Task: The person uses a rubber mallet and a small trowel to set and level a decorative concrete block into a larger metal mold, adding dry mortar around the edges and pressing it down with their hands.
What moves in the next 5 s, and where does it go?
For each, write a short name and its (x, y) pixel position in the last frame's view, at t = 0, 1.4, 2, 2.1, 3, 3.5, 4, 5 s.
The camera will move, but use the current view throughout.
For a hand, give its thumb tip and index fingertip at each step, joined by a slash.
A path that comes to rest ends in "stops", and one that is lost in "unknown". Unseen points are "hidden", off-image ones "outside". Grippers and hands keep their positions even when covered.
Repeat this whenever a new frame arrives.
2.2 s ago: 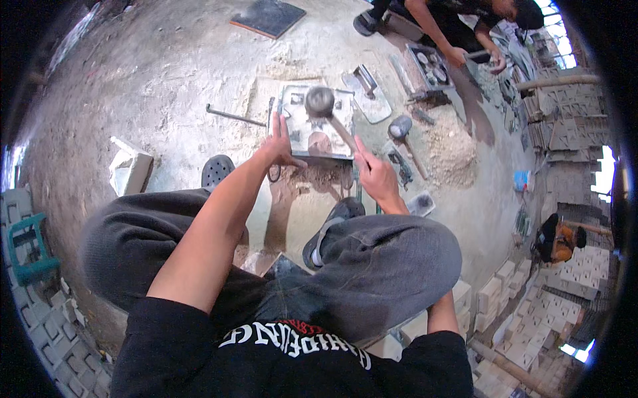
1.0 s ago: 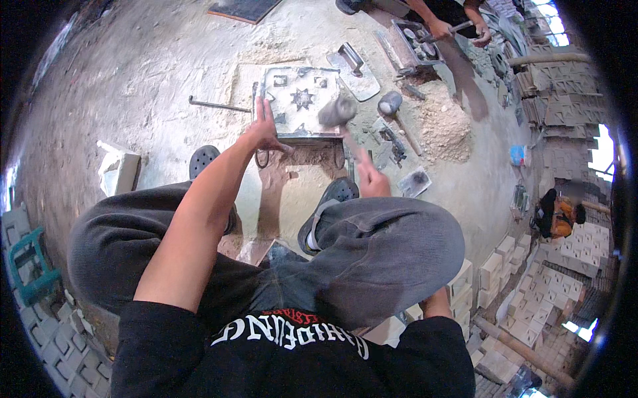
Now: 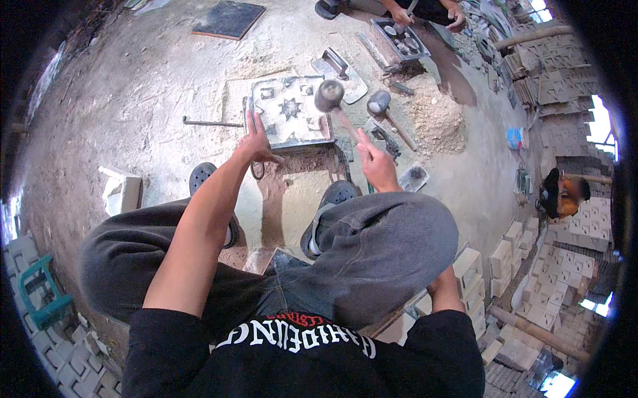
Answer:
rubber mallet with wooden handle: (336, 105) (319, 73) (379, 172) (384, 177) (386, 173) stops
square metal scoop trowel: (413, 180) (413, 180) (413, 180) (413, 180) (413, 181) (442, 136) (438, 142) (296, 107)
left hand: (282, 162)/(251, 113) (290, 160)/(257, 112) (336, 145)/(336, 113) (342, 144)/(343, 115) (302, 126)/(295, 100) (302, 129)/(297, 103) (292, 138)/(272, 103) (287, 135)/(251, 95)
right hand: (360, 148)/(361, 132) (347, 122)/(348, 104) (372, 198)/(376, 193) (373, 204)/(377, 199) (397, 203)/(400, 208) (438, 140)/(435, 153) (436, 153)/(435, 162) (324, 122)/(332, 123)

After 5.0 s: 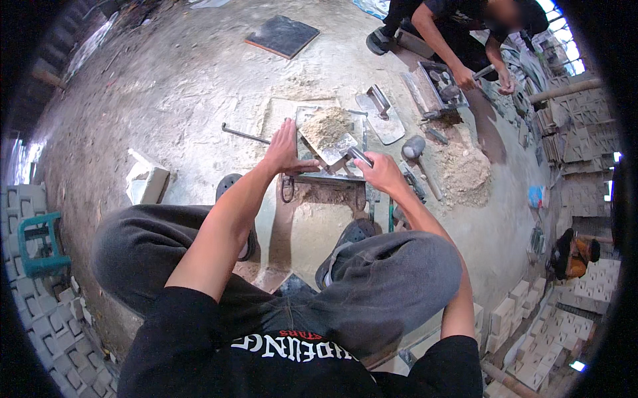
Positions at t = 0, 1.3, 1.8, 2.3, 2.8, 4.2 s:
rubber mallet with wooden handle: (403, 215) (403, 215) (403, 215) (403, 215) (403, 215) (442, 193)
square metal scoop trowel: (334, 142) (364, 131) (358, 123) (342, 116) (367, 123) (377, 171)
left hand: (319, 167)/(291, 120) (320, 147)/(315, 117) (324, 141)/(304, 102) (325, 138)/(301, 99) (325, 133)/(314, 100) (324, 147)/(305, 112)
right hand: (358, 162)/(364, 163) (378, 158)/(387, 158) (371, 167)/(382, 151) (342, 166)/(353, 143) (370, 171)/(382, 155) (442, 214)/(445, 214)

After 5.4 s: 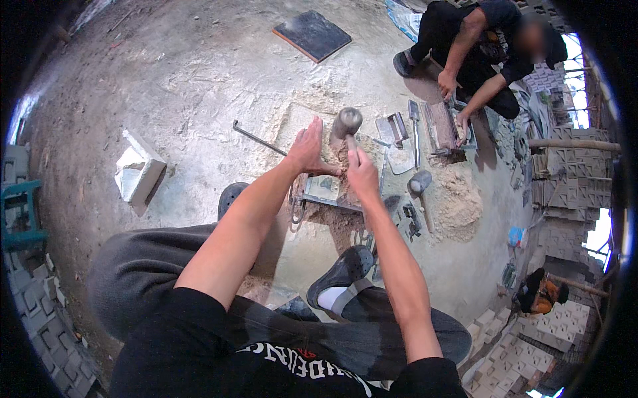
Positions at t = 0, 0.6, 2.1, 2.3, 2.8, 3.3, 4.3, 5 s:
rubber mallet with wooden handle: (349, 130) (355, 120) (367, 106) (352, 132) (392, 162) (375, 157) (362, 118) (369, 120)
left hand: (341, 175)/(320, 119) (343, 179)/(315, 128) (333, 173)/(314, 139) (332, 171)/(314, 139) (345, 191)/(356, 161) (342, 158)/(325, 111) (338, 169)/(314, 116) (346, 164)/(317, 119)
right hand: (357, 149)/(360, 143) (356, 139)/(359, 134) (367, 134)/(369, 122) (355, 153)/(361, 146) (387, 183)/(392, 181) (370, 173)/(371, 170) (363, 145)/(367, 139) (375, 131)/(368, 138)

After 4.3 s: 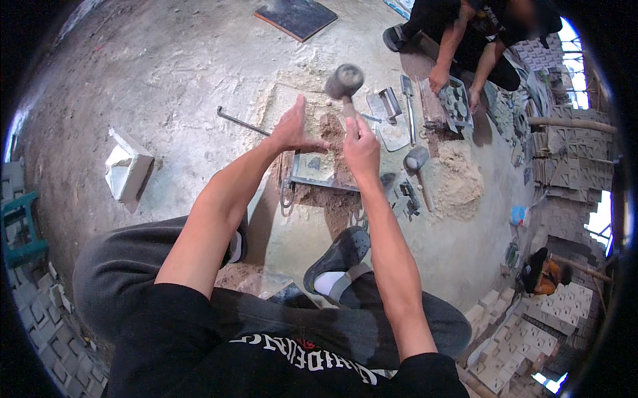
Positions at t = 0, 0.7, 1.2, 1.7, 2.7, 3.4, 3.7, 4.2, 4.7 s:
rubber mallet with wooden handle: (346, 93) (357, 96) (352, 80) (337, 96) (366, 96) (341, 121) (344, 115) (329, 116) (325, 117)
left hand: (327, 149)/(300, 95) (336, 143)/(303, 98) (337, 146)/(295, 107) (326, 149)/(301, 115) (323, 156)/(297, 129) (322, 157)/(300, 130) (313, 154)/(295, 129) (306, 151)/(293, 133) (309, 143)/(293, 124)
right hand: (351, 121)/(356, 115) (364, 107)/(358, 115) (360, 108)/(362, 106) (337, 125)/(343, 120) (355, 124)/(361, 117) (345, 137)/(351, 132) (341, 142)/(343, 134) (336, 142)/(342, 136) (334, 148)/(337, 147)

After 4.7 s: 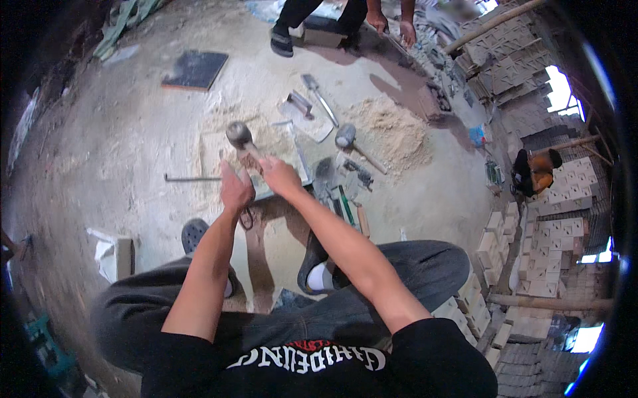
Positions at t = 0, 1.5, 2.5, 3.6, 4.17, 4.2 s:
rubber mallet with wooden handle: (245, 142) (295, 161) (294, 139) (266, 120) (271, 124) (271, 131)
left hand: (246, 170)/(227, 161) (280, 164)/(264, 140) (274, 179)/(242, 153) (278, 198)/(231, 175) stops
right hand: (263, 162)/(268, 161) (299, 187)/(308, 178) (296, 165)/(301, 169) (278, 142)/(286, 153) stops

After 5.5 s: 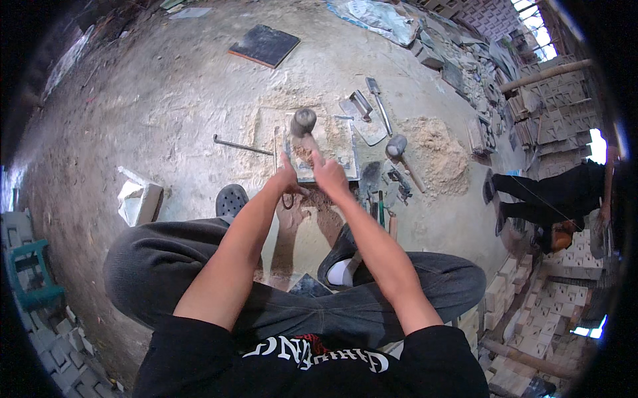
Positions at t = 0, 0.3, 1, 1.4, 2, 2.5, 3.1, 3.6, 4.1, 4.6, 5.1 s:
rubber mallet with wooden handle: (306, 130) (308, 128) (318, 101) (305, 116) (364, 126) (357, 133) (336, 156) (333, 150) (311, 137) (320, 148) (405, 156)
left hand: (307, 193)/(279, 151) (306, 158)/(276, 131) (306, 175)/(276, 133) (309, 179)/(280, 132) (317, 149)/(296, 114) (336, 182)/(320, 141) (322, 185)/(300, 144) (308, 186)/(281, 150) (307, 192)/(281, 154) (315, 197)/(295, 156) (344, 191)/(346, 158)
right hand: (314, 148)/(322, 165) (326, 149)/(336, 166) (319, 119)/(322, 137) (315, 128)/(324, 144) (373, 148)/(380, 164) (362, 158)/(360, 176) (345, 178)/(347, 194) (332, 182)/(336, 194) (325, 172)/(329, 186) (331, 171)/(337, 185) (418, 178)/(425, 194)

